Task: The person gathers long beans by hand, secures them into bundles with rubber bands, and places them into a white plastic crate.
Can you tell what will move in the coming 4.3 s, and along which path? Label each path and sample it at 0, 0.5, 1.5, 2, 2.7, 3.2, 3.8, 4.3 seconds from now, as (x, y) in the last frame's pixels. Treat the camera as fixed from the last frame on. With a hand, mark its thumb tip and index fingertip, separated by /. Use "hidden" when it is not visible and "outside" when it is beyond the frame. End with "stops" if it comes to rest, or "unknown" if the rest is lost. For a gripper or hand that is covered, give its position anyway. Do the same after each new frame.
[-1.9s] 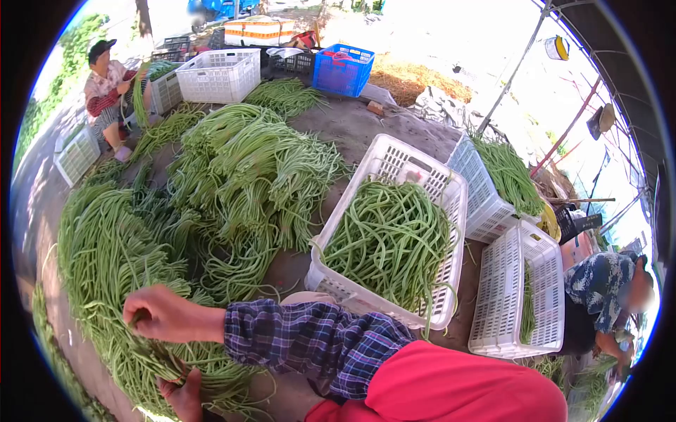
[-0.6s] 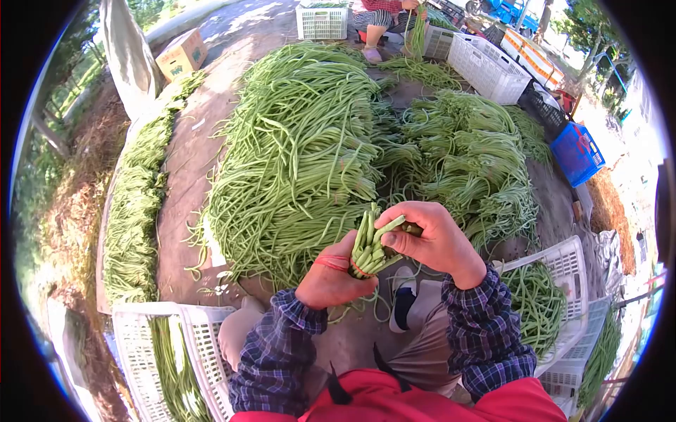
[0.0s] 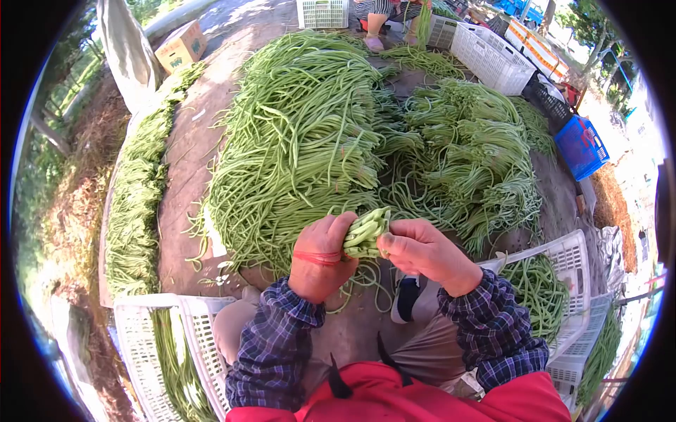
bundle of long beans with red rubber band: (363, 236) (341, 251) (296, 283) (263, 253) (302, 248) (343, 271) (350, 233) (331, 229)
left hand: (354, 251)/(357, 219) (361, 290)/(360, 238) (302, 295)/(331, 245) (280, 268)/(285, 212) (341, 285)/(327, 216) (350, 312)/(371, 255) (385, 279)/(327, 211) (375, 253)/(332, 216)
right hand: (387, 236)/(384, 249) (559, 255)/(559, 254) (294, 277)/(278, 219) (302, 265)/(293, 249) (327, 250)/(332, 244) (346, 292)/(317, 232) (338, 221)/(340, 182) (342, 217)/(322, 168)

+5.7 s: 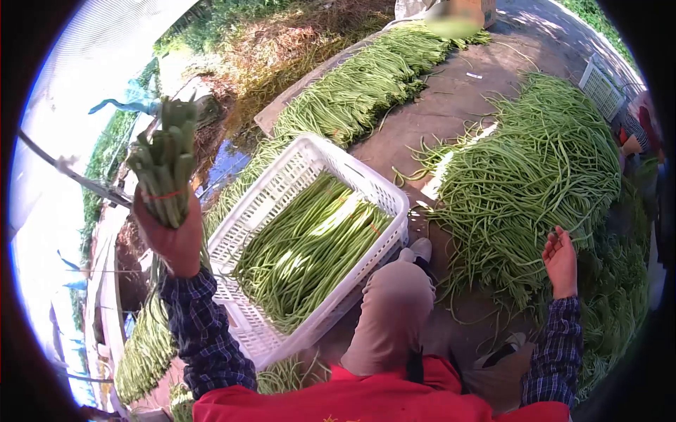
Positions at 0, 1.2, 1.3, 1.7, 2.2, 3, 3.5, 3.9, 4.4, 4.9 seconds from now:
bundle of long beans with red rubber band: (167, 185) (308, 224) (307, 227) (314, 217) hidden hidden hidden hidden hidden hidden
left hand: (180, 197)/(143, 186) (333, 211)/(324, 200) (334, 211)/(326, 201) (334, 212)/(323, 198) (378, 178)/(364, 154) (563, 395)/(575, 401) (557, 325)/(566, 326) (550, 312)/(559, 310) (545, 294)/(552, 293) (533, 302)/(544, 293)
right hand: (567, 233)/(558, 228) (546, 246)/(539, 244) (544, 246)/(537, 243) (575, 272)/(569, 268) (541, 309)/(537, 310) (498, 307)/(499, 301) (490, 278)/(493, 270) (487, 277)/(490, 269) (472, 275)/(480, 269) (477, 267)/(478, 266)

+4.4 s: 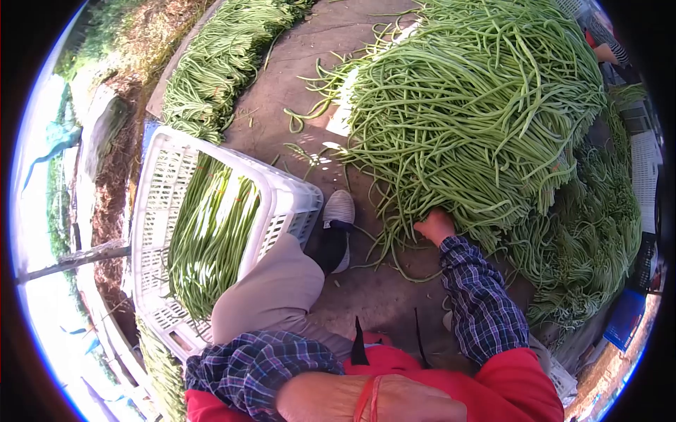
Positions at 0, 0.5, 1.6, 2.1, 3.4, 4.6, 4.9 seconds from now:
bundle of long beans with red rubber band: (410, 214) (410, 209) (541, 415) (551, 375) (602, 346) (579, 345) (586, 339)
left hand: outside outside outside/(557, 390) (568, 369)/(570, 363) (559, 368)/(611, 307) (545, 360)/(598, 317) (558, 348)/(585, 308)

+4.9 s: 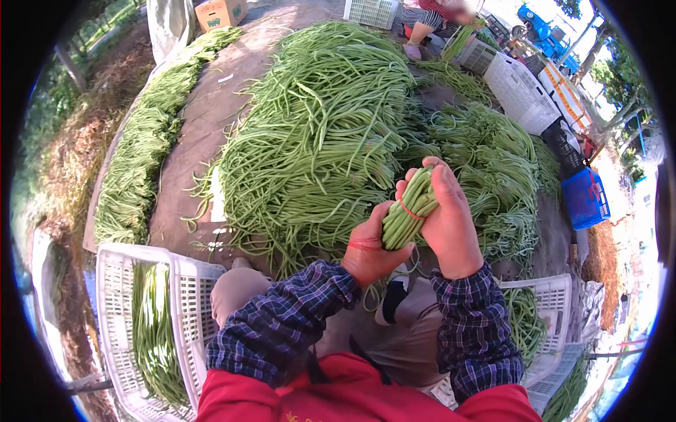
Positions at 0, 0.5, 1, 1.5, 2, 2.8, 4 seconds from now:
bundle of long beans with red rubber band: (407, 214) (403, 212) (413, 216) (395, 217) (403, 261) (404, 230) (383, 216)
left hand: (411, 247)/(395, 201) (407, 244)/(399, 203) (418, 258)/(410, 209) (405, 255)/(406, 213) (406, 293)/(423, 258) (412, 260)/(415, 238) (396, 232)/(398, 218)
right hand: (439, 170)/(428, 164) (425, 198)/(430, 181) (436, 193)/(444, 189) (474, 191)/(468, 142) (432, 210)/(430, 176) (435, 163)/(427, 146) (410, 202)/(406, 189)

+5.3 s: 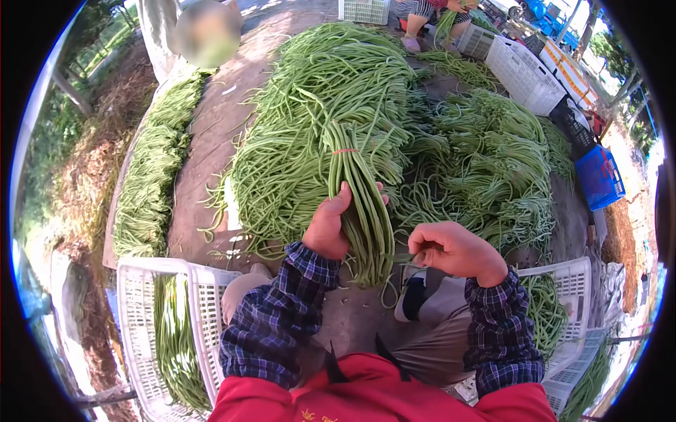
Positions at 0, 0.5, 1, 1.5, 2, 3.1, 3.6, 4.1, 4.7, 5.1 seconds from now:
bundle of long beans with red rubber band: (359, 206) (357, 202) (406, 226) (425, 203) (419, 197) (385, 210) (64, 347) hidden (157, 342) (157, 331)
left hand: (345, 183)/(373, 182) (339, 180)/(374, 179) (393, 232)/(416, 215) (390, 228)/(397, 180) (429, 239)/(398, 182) (403, 236)/(385, 189) (81, 323)/(63, 292) unknown
right hand: (420, 258)/(419, 251) (458, 211)/(453, 200) (415, 222)/(405, 180) (440, 171)/(442, 153) (423, 156)/(420, 153) (472, 156)/(443, 126) (383, 163)/(378, 157) (323, 198)/(322, 195) (360, 225)/(361, 222) (350, 233)/(352, 230)

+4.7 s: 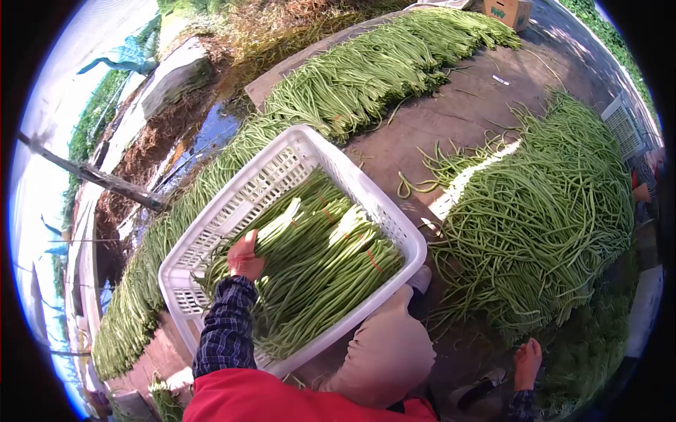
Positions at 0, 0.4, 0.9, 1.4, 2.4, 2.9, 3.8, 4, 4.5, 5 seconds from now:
bundle of long beans with red rubber band: (259, 241) (269, 229) (282, 225) hidden hidden hidden hidden hidden hidden hidden
bunch of long green beans: hidden hidden hidden hidden hidden (575, 268) (514, 300) (502, 366) outside (583, 416)
left hand: (262, 255)/(255, 231) (302, 219)/(286, 202) (301, 223)/(284, 200) (274, 236)/(261, 222) (548, 381)/(569, 371) (543, 385)/(568, 375) (538, 385)/(556, 373) (546, 373)/(558, 356) outside/(580, 394) outside/(602, 395)
right hand: (531, 343)/(532, 339) (521, 338)/(521, 335) (490, 346)/(490, 343) (483, 363)/(481, 362) (506, 355)/(503, 353) (584, 298)/(591, 293) (519, 352)/(527, 343) (522, 383)/(527, 375) unknown

